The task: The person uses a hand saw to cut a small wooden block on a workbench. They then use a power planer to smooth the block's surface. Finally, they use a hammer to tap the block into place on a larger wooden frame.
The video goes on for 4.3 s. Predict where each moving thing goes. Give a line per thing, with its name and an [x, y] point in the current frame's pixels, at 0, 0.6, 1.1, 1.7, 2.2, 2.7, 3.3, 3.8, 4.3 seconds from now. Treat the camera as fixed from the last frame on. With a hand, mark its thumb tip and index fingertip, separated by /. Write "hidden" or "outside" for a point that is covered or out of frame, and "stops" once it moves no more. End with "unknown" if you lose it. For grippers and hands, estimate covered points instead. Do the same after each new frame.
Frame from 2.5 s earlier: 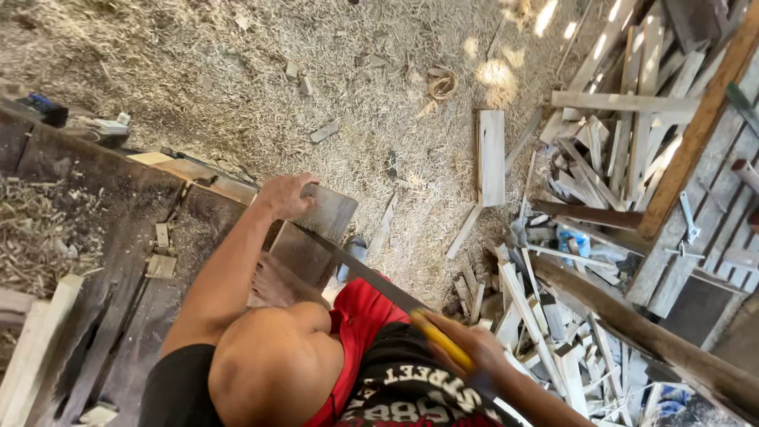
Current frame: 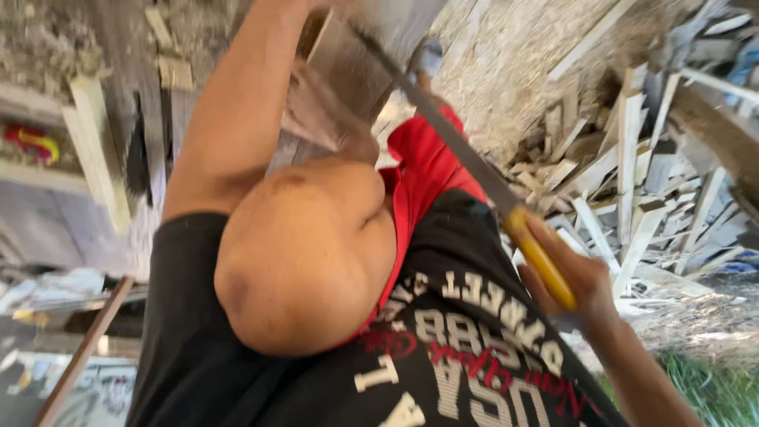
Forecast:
yellow-handled hand saw: [477, 170] [464, 140] [414, 111] [428, 119] [400, 111] [397, 88] [414, 99] [396, 108] [421, 116]
right hand: [526, 262]/[533, 220] [499, 221]/[505, 184] [408, 131]/[416, 87] [421, 134]/[421, 111] [408, 129]/[416, 117] [406, 114]/[410, 104] [412, 126]/[417, 117] [407, 137]/[411, 121] [436, 148]/[431, 109]

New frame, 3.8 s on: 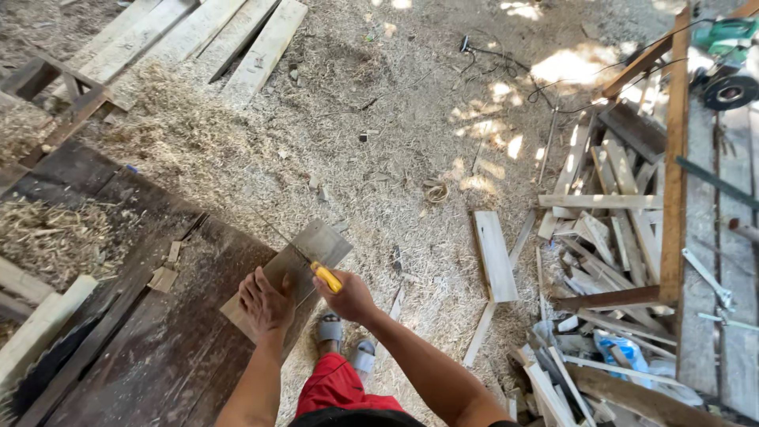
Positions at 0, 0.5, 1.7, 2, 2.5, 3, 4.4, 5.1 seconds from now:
yellow-handled hand saw: [308, 262] [325, 272] [400, 313] [331, 267] [280, 239] [270, 231] [274, 214] [328, 276]
small wooden block: [282, 285] [286, 283] [282, 284] [279, 277] [275, 289] [259, 280] [261, 283] [237, 274]
left hand: [288, 279]/[257, 267] [288, 275]/[257, 262] [310, 282]/[263, 254] [308, 280]/[259, 252] [288, 254]/[262, 245] [268, 248]/[248, 240] [276, 251]/[253, 241] [253, 238]/[237, 231]
right hand: [315, 279]/[319, 279] [335, 289]/[332, 272] [460, 354]/[450, 327] [353, 288]/[349, 269] [284, 249]/[286, 236] [272, 247]/[277, 230] [276, 232]/[279, 213] [361, 315]/[358, 287]

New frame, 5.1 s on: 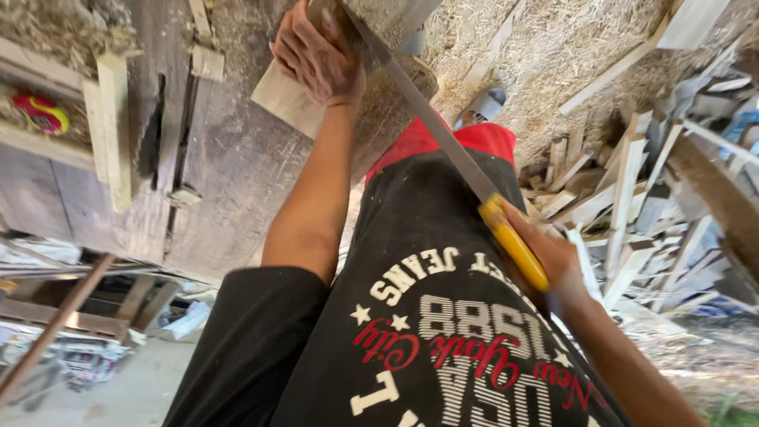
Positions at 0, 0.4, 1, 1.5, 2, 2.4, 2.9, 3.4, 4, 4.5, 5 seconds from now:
yellow-handled hand saw: [457, 154] [346, 41] [371, 67] [436, 118] [444, 135] [389, 76] [386, 77] [468, 168] [415, 86] [481, 183] [343, 6]
small wooden block: [314, 71] [309, 82] [323, 78] [328, 78] [324, 67] [313, 82] [325, 83] [325, 80] [309, 70] [308, 69] [316, 63]
left hand: [332, 22]/[302, 4] [347, 43]/[311, 22] [332, 22]/[301, 12] [330, 28]/[303, 15] [331, 20]/[303, 10] [333, 37]/[304, 25] [351, 34]/[326, 13] [336, 23]/[305, 11] [317, 23]/[293, 8] [321, 10]/outside [345, 16]/[305, 8]
right hand: [493, 240]/[500, 199] [351, 91]/[365, 48] [384, 112]/[381, 71] [475, 188]/[471, 147] [482, 217]/[489, 181] [417, 124]/[413, 81] [395, 122]/[401, 80] [506, 251]/[511, 214] [445, 139]/[445, 107] [530, 262]/[529, 226] [407, 114]/[401, 64]

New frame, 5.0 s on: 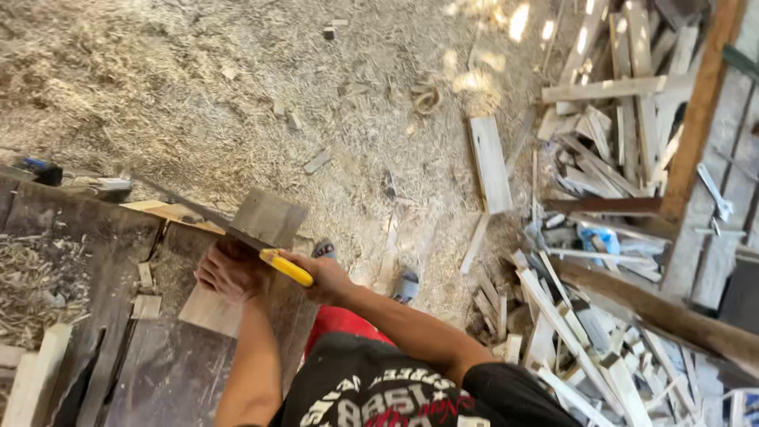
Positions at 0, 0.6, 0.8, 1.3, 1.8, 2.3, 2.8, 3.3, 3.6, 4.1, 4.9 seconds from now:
yellow-handled hand saw: [237, 234] [241, 238] [272, 263] [299, 268] [367, 318] [339, 306] [274, 268] [273, 262] [362, 322] [339, 255] [471, 194]
small wooden block: [231, 279] [230, 278] [228, 281] [230, 289] [228, 289] [228, 289] [220, 292] [231, 295] [228, 294] [223, 284] [273, 284]
left hand: [248, 245]/[220, 248] [234, 240]/[218, 241] [242, 246]/[225, 237] [236, 251]/[218, 248] [232, 250]/[215, 247] [236, 249]/[219, 245] [240, 248]/[219, 246] [241, 250]/[223, 248] [238, 252]/[220, 245] [241, 245]/[217, 239] [307, 278]/[234, 274]
right hand: [300, 287]/[283, 255] [302, 284]/[287, 256] [309, 297]/[305, 273] [341, 304]/[322, 280] [420, 373]/[400, 337] [388, 363]/[370, 325] [311, 308]/[301, 270] [306, 299]/[295, 261] [405, 373]/[387, 341] [350, 277]/[349, 262] [455, 206]/[454, 214]

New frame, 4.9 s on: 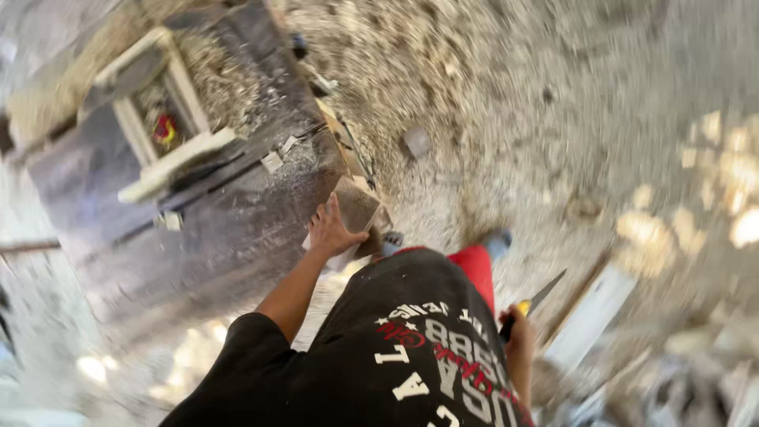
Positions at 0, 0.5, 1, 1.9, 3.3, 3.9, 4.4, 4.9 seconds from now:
yellow-handled hand saw: [536, 299] [397, 63] [275, 123] hidden hidden hidden hidden hidden
small wooden block: [344, 219] [377, 285] [433, 182] outside outside outside outside outside
left hand: [365, 237]/[330, 192] [399, 284]/[343, 282] [449, 216]/[409, 157] outside outside outside outside outside
right hand: [515, 297]/[509, 302] [408, 146]/[417, 135] [431, 161]/[437, 158] outside outside outside outside unknown

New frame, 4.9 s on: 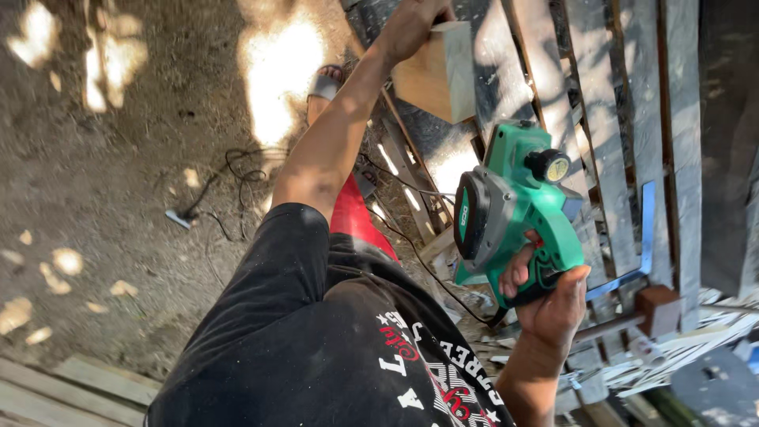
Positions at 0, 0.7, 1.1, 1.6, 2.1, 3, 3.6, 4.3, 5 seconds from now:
small wooden block: [436, 71] [436, 59] [441, 51] [435, 64] [446, 61] [436, 65] [441, 59] [446, 69] [433, 62]
green power planer: [517, 213] [455, 173] [428, 140] [412, 84] [466, 122] [420, 104] [430, 126] [449, 60] [428, 110]
left hand: [448, 2]/[449, 29] outside/[445, 15] outside/[447, 4] outside/[449, 5] outside/[448, 13] outside/[447, 17] outside/[447, 4] outside/[453, 16] outside/[445, 16]
right hand: [589, 270]/[529, 230] [539, 215]/[491, 197] [508, 181]/[472, 173] [507, 112]/[470, 119] [584, 148]/[511, 153] [510, 134]/[472, 133] [517, 161]/[476, 158] [568, 81]/[504, 78] [508, 132]/[481, 144]

